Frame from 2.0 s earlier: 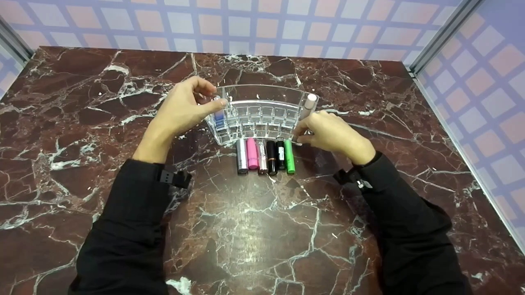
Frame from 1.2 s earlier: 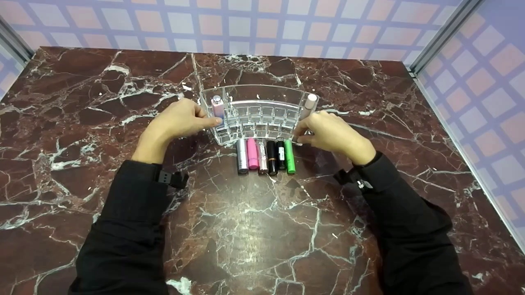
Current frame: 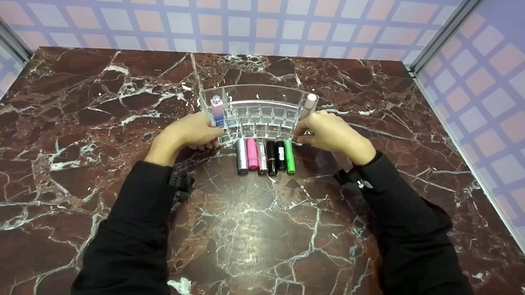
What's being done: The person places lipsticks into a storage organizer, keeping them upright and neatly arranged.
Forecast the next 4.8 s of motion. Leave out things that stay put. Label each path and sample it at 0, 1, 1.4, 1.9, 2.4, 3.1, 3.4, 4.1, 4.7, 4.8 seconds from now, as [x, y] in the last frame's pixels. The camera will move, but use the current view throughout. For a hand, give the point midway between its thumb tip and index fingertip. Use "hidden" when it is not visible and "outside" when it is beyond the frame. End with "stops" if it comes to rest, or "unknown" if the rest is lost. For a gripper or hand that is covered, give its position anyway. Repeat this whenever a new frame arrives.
green lip balm tube: [290, 157] [290, 157] [292, 159] [293, 160] [294, 161] [295, 161] [296, 160] [272, 130] [266, 122] [265, 120]
left hand: [215, 138] [216, 137] [216, 137] [217, 137] [217, 137] [216, 137] [215, 137] [218, 134] [245, 134] [245, 135]
right hand: [293, 139] [287, 147] [290, 149] [292, 151] [293, 152] [294, 154] [296, 152] [275, 128] [266, 121] [265, 118]

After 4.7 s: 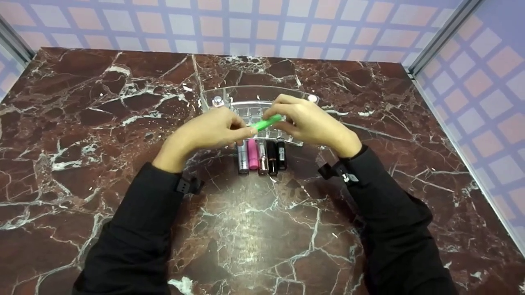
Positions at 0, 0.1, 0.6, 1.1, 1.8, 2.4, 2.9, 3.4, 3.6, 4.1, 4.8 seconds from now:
green lip balm tube: [267, 123] [266, 121] [264, 110] [265, 116] [267, 125] [267, 127] [267, 127] [272, 120] [278, 111] [290, 97] [294, 104]
left hand: [247, 134] [246, 135] [247, 132] [255, 140] [262, 149] [263, 150] [263, 150] [255, 143] [247, 136] [218, 129] [214, 133]
right hand: [267, 121] [266, 118] [267, 105] [265, 103] [262, 108] [262, 111] [262, 111] [270, 100] [277, 92] [289, 82] [289, 93]

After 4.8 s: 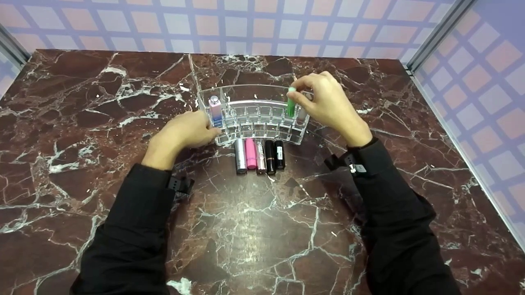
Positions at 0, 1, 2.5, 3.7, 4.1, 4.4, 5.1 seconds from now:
right hand: [286, 92] [289, 98] [295, 110] [301, 135] stops

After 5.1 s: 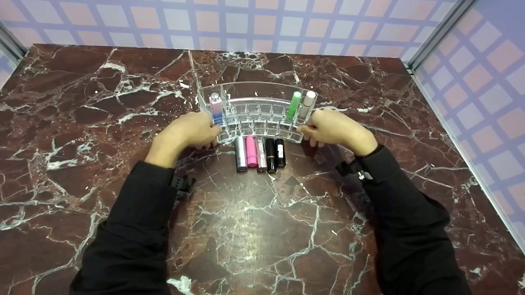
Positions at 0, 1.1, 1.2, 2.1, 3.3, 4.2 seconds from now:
silver lipstick tube: [241, 154] [241, 154] [241, 155] [226, 165] [222, 162] [230, 150]
left hand: [214, 133] [231, 136] [233, 137] [229, 150] [227, 147] [231, 139]

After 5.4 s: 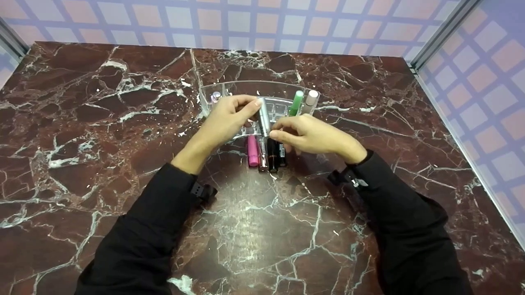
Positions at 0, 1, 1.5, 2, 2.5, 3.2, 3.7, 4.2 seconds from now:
silver lipstick tube: [263, 117] [267, 121] [266, 122] [265, 122] [264, 120] [261, 118] [258, 111] [246, 96]
left hand: [260, 101] [265, 102] [266, 104] [266, 106] [264, 101] [258, 100] [255, 94] [245, 80]
right hand: [270, 134] [269, 141] [268, 143] [268, 144] [267, 144] [265, 145] [268, 143] [286, 134]

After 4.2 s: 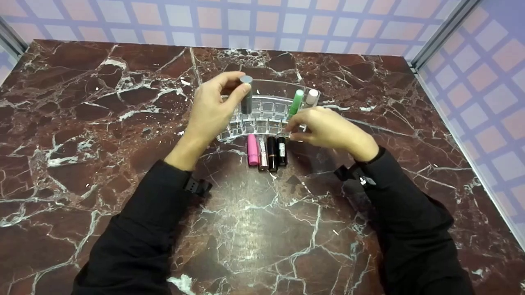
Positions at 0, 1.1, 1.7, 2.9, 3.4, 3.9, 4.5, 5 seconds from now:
silver lipstick tube: [246, 95] [233, 93] [232, 96] [231, 102] stops
left hand: [245, 79] [232, 81] [231, 83] [228, 92] [228, 93] [228, 94] [227, 94] [214, 88]

